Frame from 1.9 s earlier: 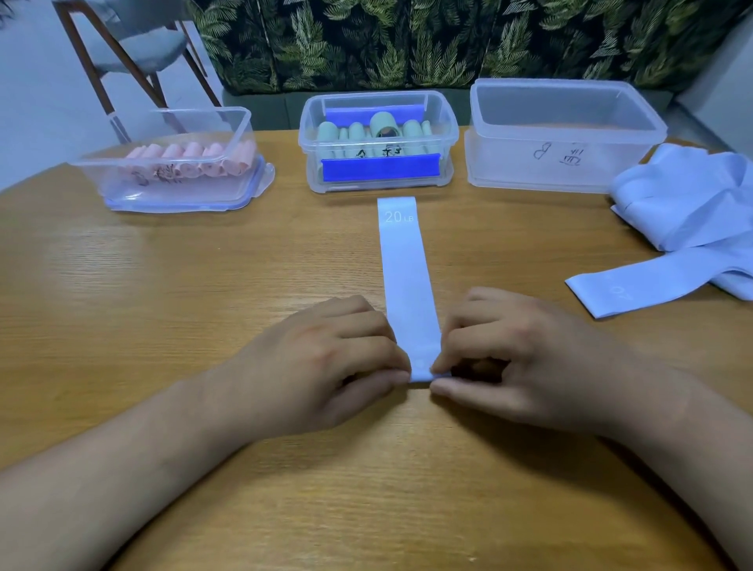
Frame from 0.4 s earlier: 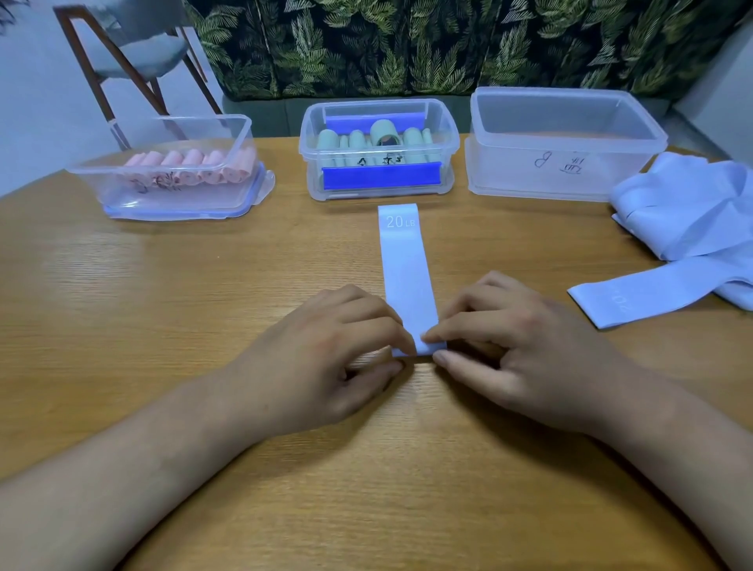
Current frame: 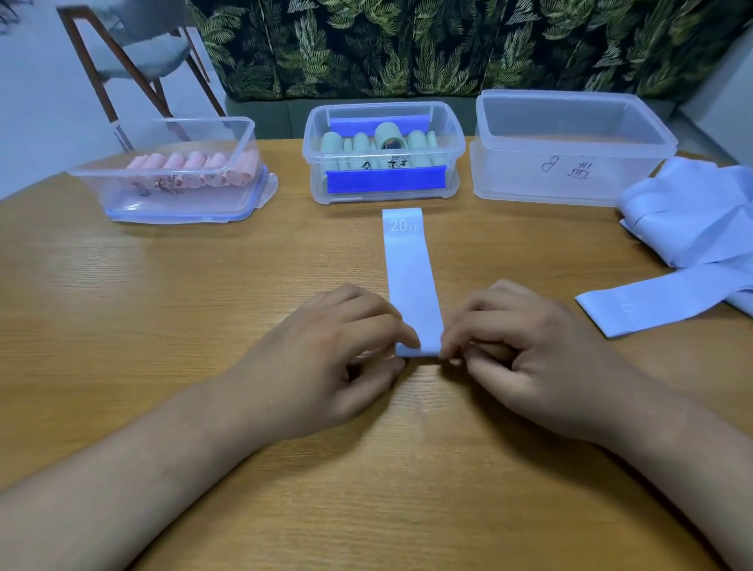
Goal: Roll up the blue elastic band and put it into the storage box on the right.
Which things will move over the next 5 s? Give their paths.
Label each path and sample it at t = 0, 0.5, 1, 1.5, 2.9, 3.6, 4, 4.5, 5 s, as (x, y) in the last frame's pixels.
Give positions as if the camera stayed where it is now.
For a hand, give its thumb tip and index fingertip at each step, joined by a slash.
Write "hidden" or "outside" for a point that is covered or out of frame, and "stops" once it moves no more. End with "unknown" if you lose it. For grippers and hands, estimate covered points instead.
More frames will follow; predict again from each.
light blue elastic band: (411, 285) (411, 272) (409, 267) (408, 258) (407, 230) (409, 224) (408, 217) (437, 231) (451, 224)
left hand: (396, 358)/(409, 343) (397, 350)/(404, 307) (400, 349)/(403, 293) (366, 301)/(383, 269) (391, 274)/(393, 229) (389, 269)/(398, 235) (404, 231)/(381, 226) (432, 230)/(410, 221) (444, 229)/(440, 216)
right hand: (473, 354)/(450, 363) (460, 335)/(435, 315) (459, 349)/(429, 331) (470, 320)/(435, 306) (473, 276)/(421, 249) (470, 268)/(435, 211) (473, 266)/(445, 206) (458, 253)/(453, 215) (485, 216)/(467, 255)

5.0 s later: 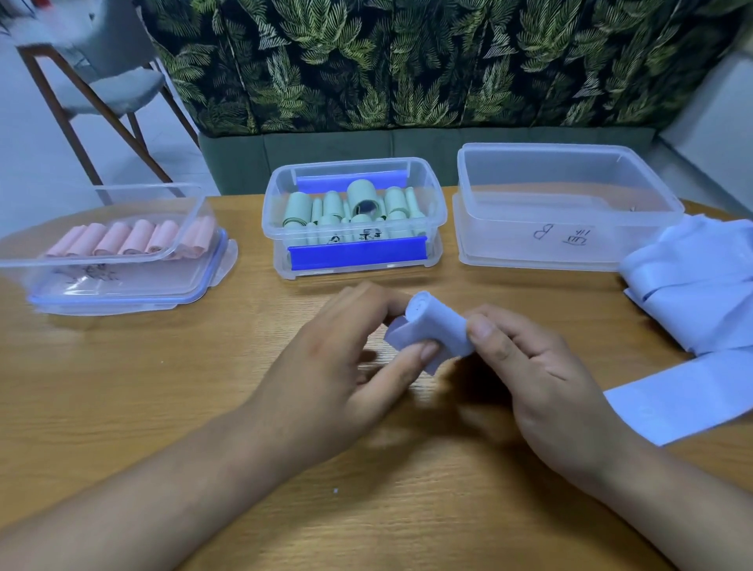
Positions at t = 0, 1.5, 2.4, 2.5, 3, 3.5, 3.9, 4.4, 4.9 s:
light blue elastic band: (432, 330) (425, 358) (482, 273) (521, 206) (482, 193) (476, 201) stops
light blue elastic band: (685, 397) (685, 397) (685, 397) (685, 397) (685, 397) (685, 397) (685, 397) (685, 397) outside
left hand: (422, 342)/(417, 321) (419, 384)/(423, 325) (461, 316)/(432, 236) (462, 244)/(443, 209) (440, 246)/(462, 197) (441, 251)/(464, 197) (438, 257)/(464, 199) (471, 274)/(502, 249) (476, 353)/(507, 331)
right hand: (472, 325)/(453, 359) (415, 377)/(399, 359) (496, 272)/(493, 238) (530, 204)/(549, 184) (486, 189)/(496, 188) (475, 194)/(482, 199) (480, 187)/(486, 197) (595, 230)/(603, 253) (598, 418)/(587, 407)

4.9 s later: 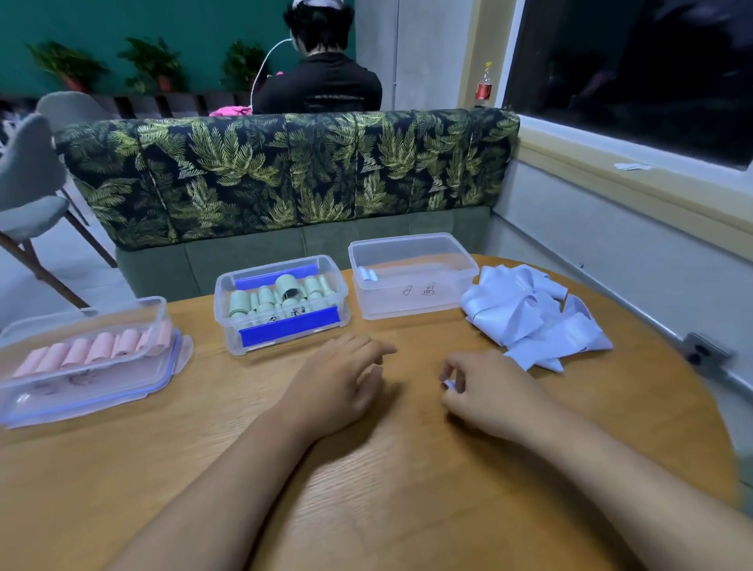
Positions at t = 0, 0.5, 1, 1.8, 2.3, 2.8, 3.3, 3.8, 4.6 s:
light blue elastic band: (524, 357) (378, 432) (374, 473) (369, 556) outside outside outside outside outside
left hand: (378, 369)/(393, 351) (285, 366)/(298, 356) (288, 414)/(294, 418) outside/(343, 570) outside/(341, 558) outside outside outside outside
right hand: (451, 389)/(446, 386) (370, 366)/(342, 352) (394, 428)/(383, 432) outside outside outside outside outside outside

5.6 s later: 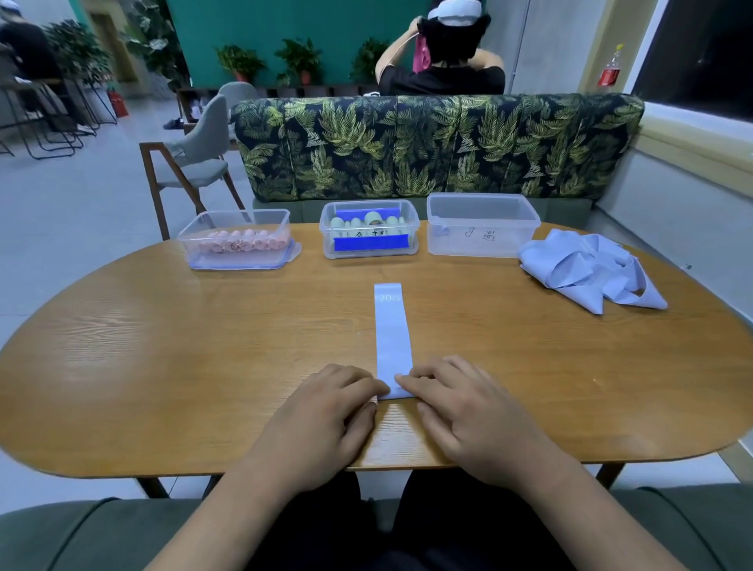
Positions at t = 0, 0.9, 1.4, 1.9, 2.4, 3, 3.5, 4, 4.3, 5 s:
light blue elastic band: (393, 341) (391, 334) (392, 335) (392, 329) (392, 326) (391, 316) (390, 313) (391, 310) (390, 307) (392, 297)
left hand: (372, 402)/(387, 391) (379, 388)/(392, 384) (382, 335)/(367, 346) (375, 327)/(372, 330) (379, 364)/(390, 363) (384, 320)/(364, 335) (368, 321)/(366, 319) (371, 333)/(387, 328) (378, 331)/(388, 318) (388, 314)/(385, 305)
right hand: (422, 404)/(399, 383) (421, 381)/(399, 369) (411, 381)/(399, 371) (406, 371)/(398, 352) (423, 376)/(403, 367) (411, 359)/(401, 327) (402, 349)/(398, 318) (428, 345)/(410, 331) (423, 343)/(402, 322) (434, 316)/(430, 295)

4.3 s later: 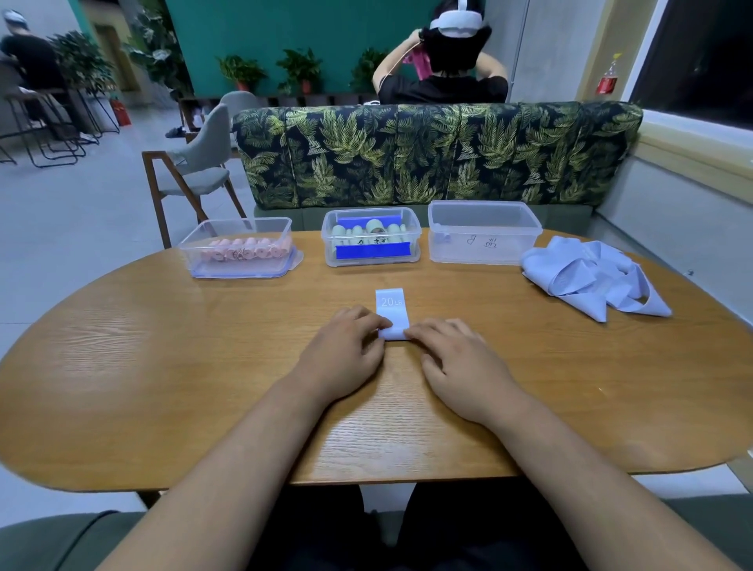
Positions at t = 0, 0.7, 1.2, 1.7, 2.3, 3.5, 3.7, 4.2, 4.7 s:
light blue elastic band: (393, 316) (395, 305) (402, 299) (396, 288) (422, 328) (431, 311) (442, 283) (468, 220) (465, 226)
left hand: (381, 340)/(391, 327) (390, 322)/(387, 313) (399, 296)/(392, 297) (396, 288)/(393, 279) (417, 327)/(416, 299) (443, 329)/(436, 286) (455, 293)/(448, 271) (473, 242)/(467, 208) (442, 236)/(440, 233)
right hand: (426, 352)/(405, 331) (437, 324)/(433, 303) (439, 323)/(433, 305) (439, 324)/(434, 305) (428, 332)/(425, 314) (441, 299)/(415, 306) (440, 279)/(427, 290) (459, 225)/(465, 220) (468, 224)/(475, 229)

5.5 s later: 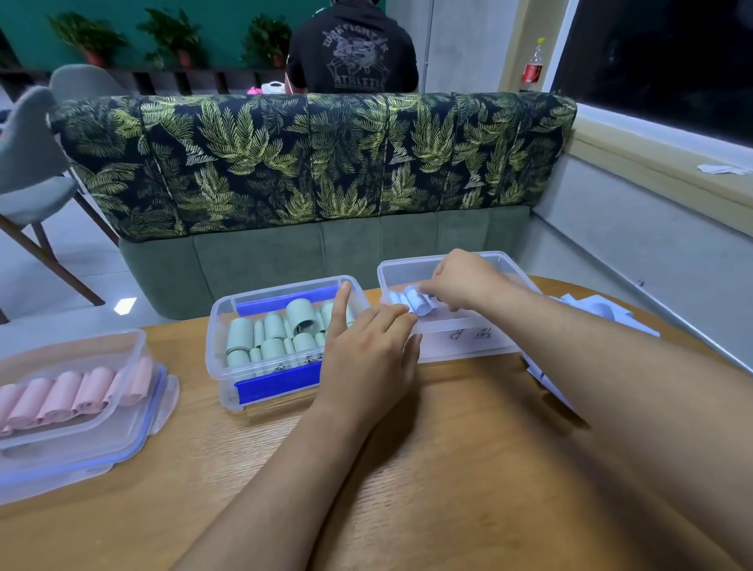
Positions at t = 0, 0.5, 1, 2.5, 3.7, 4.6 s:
light blue elastic band: hidden hidden (577, 376) outside outside outside
left hand: (407, 332)/(407, 322) (436, 349)/(441, 334) (474, 458)/(483, 440) outside/(292, 559) outside outside
right hand: (425, 288)/(442, 297) (511, 296)/(502, 303) (579, 409)/(569, 420) outside/(455, 527) (525, 556)/(485, 523) (469, 535)/(440, 485)

